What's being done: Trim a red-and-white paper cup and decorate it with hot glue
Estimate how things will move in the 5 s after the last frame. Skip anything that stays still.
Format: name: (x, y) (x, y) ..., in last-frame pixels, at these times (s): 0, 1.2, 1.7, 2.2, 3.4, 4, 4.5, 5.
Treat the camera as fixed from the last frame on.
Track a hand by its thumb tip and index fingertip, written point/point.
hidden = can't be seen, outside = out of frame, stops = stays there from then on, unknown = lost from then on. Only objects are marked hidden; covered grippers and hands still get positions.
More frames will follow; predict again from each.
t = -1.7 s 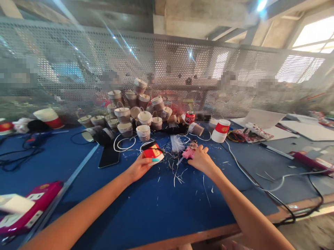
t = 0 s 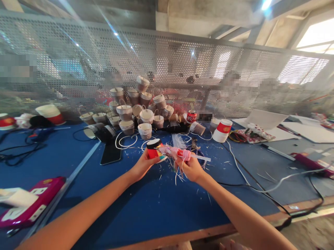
red-and-white paper cup with black handle: (154, 149) (155, 150) (155, 150) (157, 152) (132, 137) (140, 141) (155, 152) (154, 153)
pink hot glue gun: (177, 153) (184, 149) (186, 146) (199, 155) stops
left hand: (162, 158)/(159, 148) (159, 159)/(159, 147) (158, 159)/(158, 149) (160, 159)/(158, 149) (128, 138)/(138, 134) (138, 142)/(145, 140) (155, 159)/(157, 150) (158, 160)/(161, 149)
right hand: (174, 156)/(175, 165) (180, 149)/(180, 159) (182, 148)/(184, 152) (185, 155)/(183, 145) (186, 128)/(192, 137) (194, 131)/(193, 125) (174, 163)/(171, 158) (165, 163)/(162, 160)

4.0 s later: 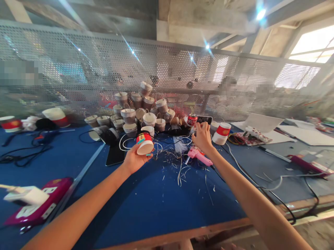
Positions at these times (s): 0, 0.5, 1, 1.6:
red-and-white paper cup with black handle: (145, 142) (158, 154) stops
left hand: (142, 144)/(148, 142) (159, 160)/(160, 151) (162, 161)/(164, 150) (164, 162)/(164, 153)
right hand: (195, 134)/(194, 127) (178, 163)/(174, 158) (169, 163)/(166, 160) (168, 169)/(164, 166)

